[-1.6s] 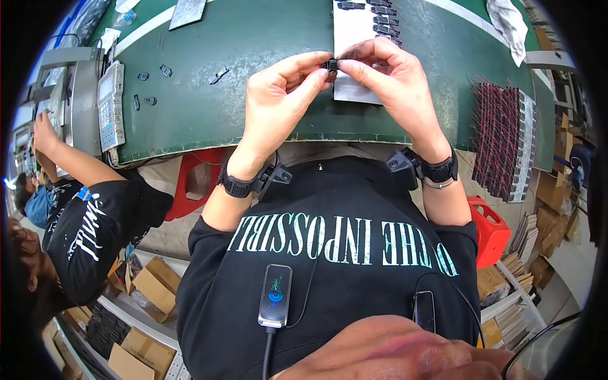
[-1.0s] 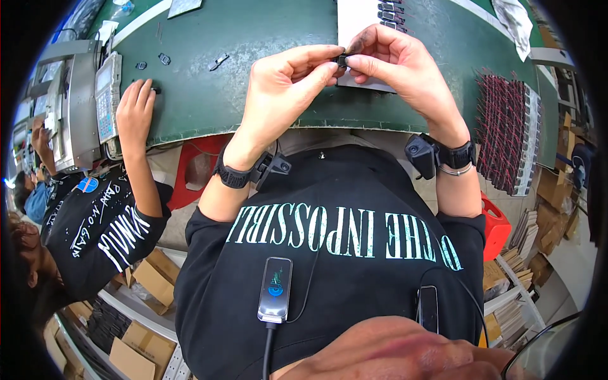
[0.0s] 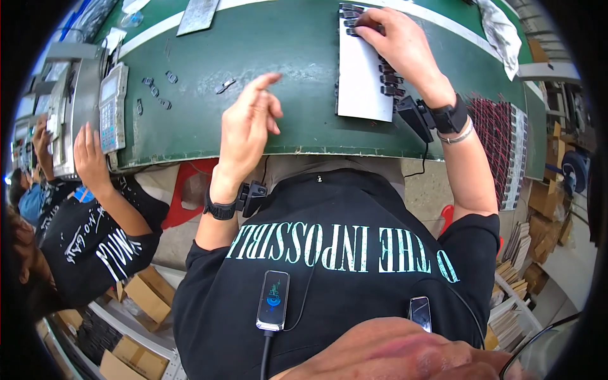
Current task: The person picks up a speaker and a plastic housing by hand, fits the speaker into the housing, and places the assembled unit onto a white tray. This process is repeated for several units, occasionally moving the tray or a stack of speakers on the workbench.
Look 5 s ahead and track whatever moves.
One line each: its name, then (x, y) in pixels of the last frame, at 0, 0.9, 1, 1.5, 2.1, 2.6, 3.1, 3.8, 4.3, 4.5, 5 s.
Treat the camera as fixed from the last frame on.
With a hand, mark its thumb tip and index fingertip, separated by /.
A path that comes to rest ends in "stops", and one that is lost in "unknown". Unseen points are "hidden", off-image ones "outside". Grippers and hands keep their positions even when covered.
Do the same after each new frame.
black plastic housing: (225, 85) (237, 80) (232, 84) (230, 76) (323, 64) (356, 86) (350, 80) (352, 79) (349, 82) (348, 82) (352, 92)
small black wired speaker: hidden hidden hidden (523, 114) (530, 114) (411, 118) (355, 80) (360, 77) (352, 82) (352, 82) (356, 92)
left hand: (267, 94)/(280, 81) (231, 91)/(228, 85) (224, 94)/(221, 89) (225, 81)/(218, 71) (312, 75)/(311, 54) (343, 95)/(347, 73) (343, 87)/(346, 69) (346, 89)/(348, 71) (343, 91)/(346, 73) (343, 92)/(348, 74) (347, 100)/(352, 84)
right hand: (365, 30)/(369, 23) (453, 109)/(451, 96) (491, 148)/(493, 135) (526, 120)/(525, 112) (531, 117)/(529, 112) (420, 126)/(412, 104) (367, 83)/(365, 76) (372, 80)/(369, 68) (371, 95)/(361, 83) (371, 97)/(359, 85) (370, 103)/(365, 90)

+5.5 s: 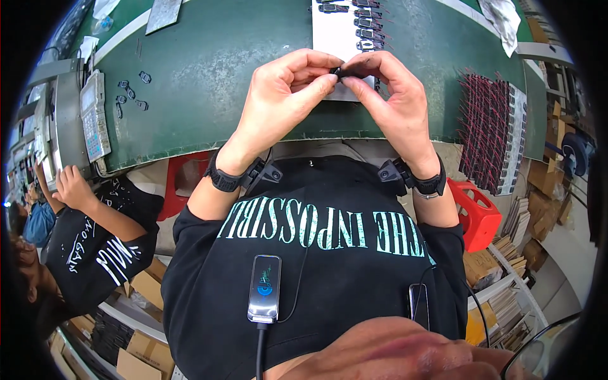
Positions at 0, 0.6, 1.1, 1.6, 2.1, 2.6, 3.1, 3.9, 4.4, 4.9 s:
black plastic housing: (337, 73) (341, 68) (332, 20) stops
small black wired speaker: (340, 73) (336, 41) (333, 20) stops
small black wired speaker: hidden hidden hidden hidden hidden hidden hidden hidden (528, 112) (566, 127)
bunch of black plastic housings: (132, 91) (132, 91) (132, 91) (132, 91) (173, 81) (206, 66) (206, 66) (206, 66) (206, 66) (203, 55)
left hand: (332, 80)/(337, 64) (332, 69)/(332, 59) (321, 18)/(312, 14) (174, 57)/(161, 50) (197, 64)/(176, 43) (328, 34)/(298, 9) (352, 50)/(333, 8) (345, 59)/(354, 32) (202, 33)/(199, 20) (229, 63)/(229, 54)
right hand: (351, 83)/(348, 67) (342, 77)/(345, 44) (388, 77)/(401, 49) (395, 71)/(403, 47) (410, 20)/(396, 10) (393, 11)/outside (414, 23)/(394, 6) (533, 150)/(531, 138) (528, 115)/(528, 109) (556, 131)/(555, 120)

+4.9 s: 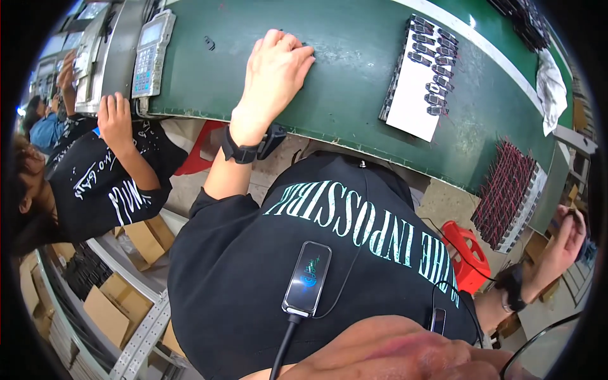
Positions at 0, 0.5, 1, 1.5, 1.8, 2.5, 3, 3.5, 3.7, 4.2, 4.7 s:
black plastic housing: hidden (343, 61) (357, 53) (421, 84) (421, 91) (424, 95) stops
small black wired speaker: (573, 215) (472, 128) (463, 115) (438, 91) (424, 92) (427, 96) stops
left hand: (306, 58)/(309, 49) (336, 67)/(335, 56) (346, 64)/(351, 51) (408, 93)/(420, 73) (412, 97)/(425, 76) (412, 100)/(428, 83) stops
right hand: (564, 215)/(566, 205) (475, 137)/(473, 118) (467, 124)/(461, 113) (443, 106)/(442, 91) (433, 99)/(433, 89) (437, 99)/(435, 96) (433, 100)/(431, 94) stops

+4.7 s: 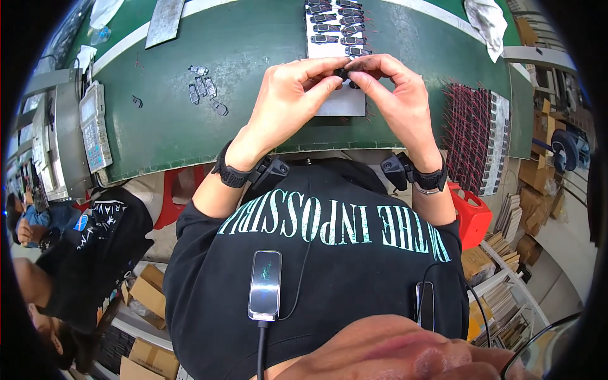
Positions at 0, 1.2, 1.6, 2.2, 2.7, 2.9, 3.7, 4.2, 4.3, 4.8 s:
black plastic housing: (341, 73) (345, 76) (343, 74) (343, 69) (346, 72) (348, 73) (361, 98) stops
small black wired speaker: (344, 73) (348, 78) (346, 75) (345, 70) (348, 73) (349, 73) (360, 98) stops
left hand: (335, 82)/(342, 59) (336, 75)/(343, 63) (333, 73)/(338, 60) (332, 72)/(337, 58) (334, 76)/(341, 64) (335, 75)/(342, 64) (322, 84)/(327, 70) (350, 105)/(356, 96) (350, 102)/(355, 92) (346, 145)/(356, 145)
right hand: (356, 76)/(352, 67) (359, 81)/(353, 72) (355, 81)/(353, 68) (356, 78)/(355, 67) (357, 76)/(354, 67) (356, 78)/(353, 65) (369, 103)/(366, 91) (396, 94)/(392, 84) (408, 96)/(403, 86) (286, 259)/(288, 254)

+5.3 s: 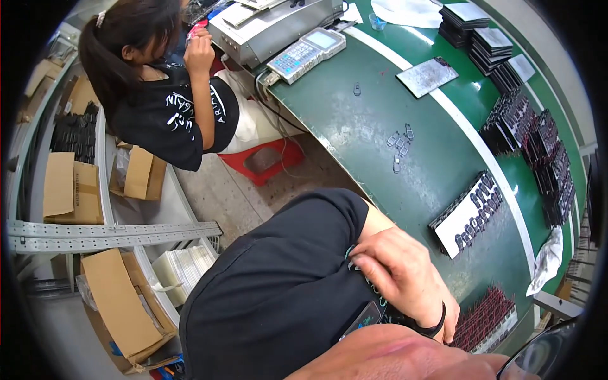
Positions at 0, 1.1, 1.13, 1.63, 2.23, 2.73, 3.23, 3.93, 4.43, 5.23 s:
black plastic housing: (396, 164) (396, 164) (396, 164) (396, 164) (394, 165) (392, 165) (420, 193) (459, 237) (460, 237) (456, 244)
small black wired speaker: hidden hidden hidden hidden hidden (505, 337) (523, 346) (464, 244) (463, 241) (458, 246)
left hand: (436, 234)/(437, 238) (436, 263)/(437, 262) (434, 267)/(435, 266) (446, 270)/(436, 274) (431, 161)/(427, 167) (385, 163)/(391, 158) (397, 163)/(400, 160) (455, 230)/(456, 224) (457, 229)/(456, 230) (453, 239)/(454, 238)
right hand: (361, 260)/(361, 254) (378, 251)/(383, 244) (379, 250)/(385, 243) (502, 338)/(508, 332) (503, 339)/(506, 336) (504, 339)/(507, 333) (518, 349)/(522, 343) (461, 250)/(464, 242) (461, 248)/(464, 241) (456, 250)/(461, 244)

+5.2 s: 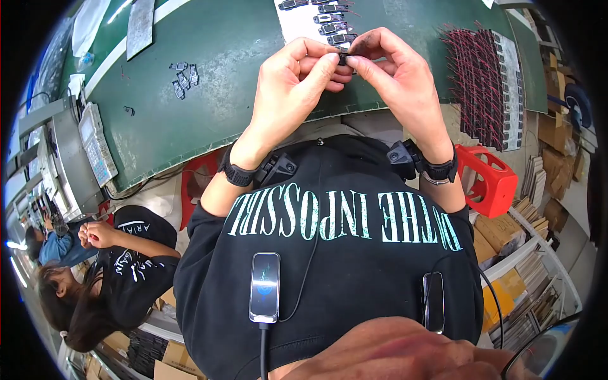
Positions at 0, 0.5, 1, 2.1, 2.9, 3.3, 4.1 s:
small black wired speaker: (344, 59) (339, 53) (346, 59) (338, 65) (332, 65) stops
stack of red-wired speakers on plates: (485, 88) (485, 88) (485, 88) (485, 88) (485, 88) (485, 88) (483, 71)
left hand: (334, 58)/(337, 53) (326, 46)/(325, 50) (338, 53)/(334, 57) (327, 67)/(317, 64) (301, 76)/(308, 64) (344, 98)/(351, 82) (405, 133)/(412, 121)
right hand: (354, 60)/(352, 48) (367, 57)/(366, 36) (367, 70)/(357, 57) (418, 119)/(420, 109) (533, 157)/(536, 142) (534, 115)/(541, 96) (512, 116)/(492, 94)

